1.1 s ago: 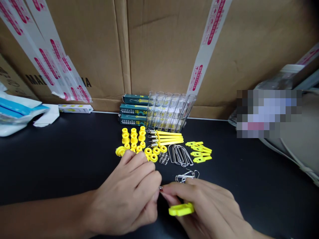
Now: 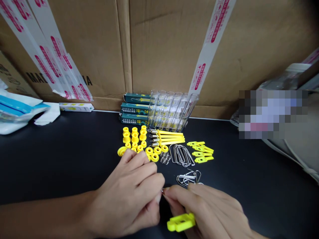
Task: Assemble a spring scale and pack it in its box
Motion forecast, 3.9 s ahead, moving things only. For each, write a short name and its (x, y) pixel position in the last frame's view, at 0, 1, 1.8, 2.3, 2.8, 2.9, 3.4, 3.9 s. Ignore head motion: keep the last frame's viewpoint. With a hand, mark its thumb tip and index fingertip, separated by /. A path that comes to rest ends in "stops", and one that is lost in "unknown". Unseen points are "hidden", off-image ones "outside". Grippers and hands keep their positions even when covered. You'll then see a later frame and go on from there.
yellow rod with metal spring and hook: (123, 153) (148, 183) (149, 185) (150, 187) (150, 189) (150, 189) (152, 189) (148, 187)
flat yellow plastic hanger piece: (181, 222) (190, 201) (190, 216) (191, 225) (193, 236) (193, 233) (195, 228) hidden
left hand: (152, 187)/(150, 202) (151, 183)/(162, 184) (149, 189)/(162, 193) (151, 190)/(162, 193) (152, 189)/(159, 197) (153, 189)/(160, 197) (158, 185)/(165, 192) (159, 181)/(167, 188)
right hand: (175, 194)/(168, 195) (173, 190)/(169, 191) (169, 191)/(168, 191) unknown

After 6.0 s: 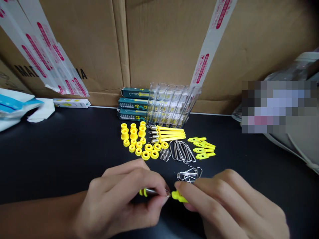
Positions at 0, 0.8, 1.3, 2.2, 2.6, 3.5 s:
flat yellow plastic hanger piece: (181, 197) (198, 194) (200, 196) (200, 199) (199, 200) (199, 204)
left hand: (152, 182)/(164, 198) (151, 193)/(165, 205) (153, 206)/(168, 205) (155, 211)/(167, 204) (153, 206)/(165, 199) (159, 200)/(169, 200)
right hand: (189, 190)/(178, 187) (201, 172)/(182, 193) (211, 179)/(185, 196) (207, 184)/(181, 201) (205, 186)/(179, 194) (192, 198)/(188, 192)

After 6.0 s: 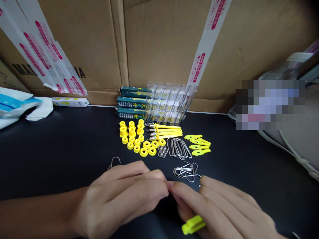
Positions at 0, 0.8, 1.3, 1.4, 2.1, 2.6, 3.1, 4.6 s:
flat yellow plastic hanger piece: hidden (190, 214) (188, 215) (188, 216) (198, 210) (198, 215) (196, 216) (201, 205)
left hand: (153, 194)/(162, 195) (150, 189)/(158, 189) (169, 190)/(164, 189) (172, 194)/(163, 190) (169, 185)/(162, 185) (170, 201)/(156, 190) (150, 181)/(162, 180) (150, 175)/(159, 181)

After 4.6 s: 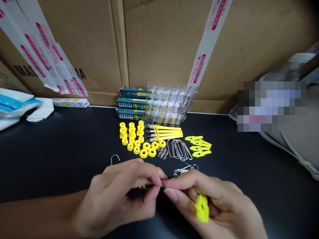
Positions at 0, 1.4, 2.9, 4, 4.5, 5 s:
yellow rod with metal spring and hook: (143, 187) (142, 191) (139, 188) (145, 188) (145, 180) (145, 181)
flat yellow plastic hanger piece: (202, 208) (202, 208) (205, 198) (197, 197) (199, 195) (196, 184)
left hand: (150, 178)/(159, 184) (146, 186)/(156, 201) (147, 181)/(156, 189) (148, 181)/(159, 186) (149, 185)/(167, 183) (159, 178)/(165, 171)
right hand: (164, 186)/(162, 189) (176, 191)/(169, 194) (162, 191)/(159, 194) (170, 188)/(167, 190) (174, 184)/(170, 185) (163, 178)/(162, 186)

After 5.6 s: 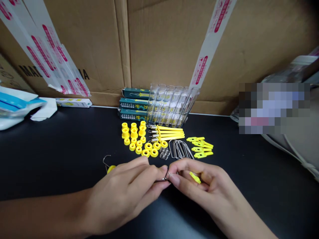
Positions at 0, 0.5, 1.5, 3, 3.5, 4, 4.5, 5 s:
yellow rod with metal spring and hook: (142, 177) (148, 177) (139, 169) (145, 167) (147, 174) (150, 186) (145, 184) (144, 185)
flat yellow plastic hanger piece: (195, 177) (194, 176) (177, 172) (181, 165) (186, 174) (188, 178) (190, 177) (193, 182)
left hand: (165, 181)/(161, 184) (163, 175)/(166, 172) (153, 168)/(158, 171) (154, 171)/(165, 159) (159, 176)/(168, 174) (164, 183)/(167, 184) (154, 182)/(162, 187) (163, 181)/(158, 194)
right hand: (164, 182)/(166, 183) (164, 179)/(164, 182) (178, 176)/(163, 173) (179, 170)/(166, 158) (165, 169)/(166, 182) (166, 172)/(170, 190) (170, 173)/(168, 195) (167, 181)/(164, 190)

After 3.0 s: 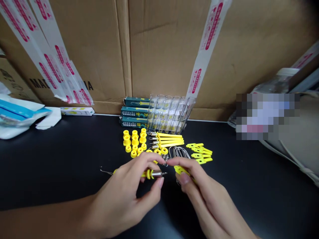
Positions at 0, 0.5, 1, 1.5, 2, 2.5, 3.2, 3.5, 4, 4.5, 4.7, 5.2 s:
yellow rod with metal spring and hook: (147, 174) (149, 181) (152, 193) (147, 191) (146, 192) (149, 188) (147, 185) (147, 184) (147, 187) (149, 195) (148, 195) (150, 199)
flat yellow plastic hanger piece: (181, 171) (187, 180) (188, 184) (190, 183) (192, 188) (191, 177) (181, 180) (181, 179) (188, 169) (191, 180) (192, 179) (191, 183)
left hand: (156, 178)/(166, 165) (160, 182)/(169, 180) (165, 189)/(168, 190) (156, 188)/(163, 194) (164, 187)/(160, 200) (173, 192)/(164, 185) (171, 188)/(164, 179) (172, 188)/(163, 182) (168, 185)/(169, 171) (170, 192)/(178, 181) (169, 189)/(175, 180) (169, 194)/(181, 187)
right hand: (180, 176)/(167, 164) (166, 175)/(168, 189) (167, 178)/(172, 196) (171, 179)/(169, 201) (168, 187)/(165, 197) (182, 181)/(169, 165) (176, 181)/(169, 183) (174, 180)/(168, 182) (187, 175)/(173, 158) (178, 176)/(164, 180) (175, 178)/(165, 180) (178, 184)/(173, 194)

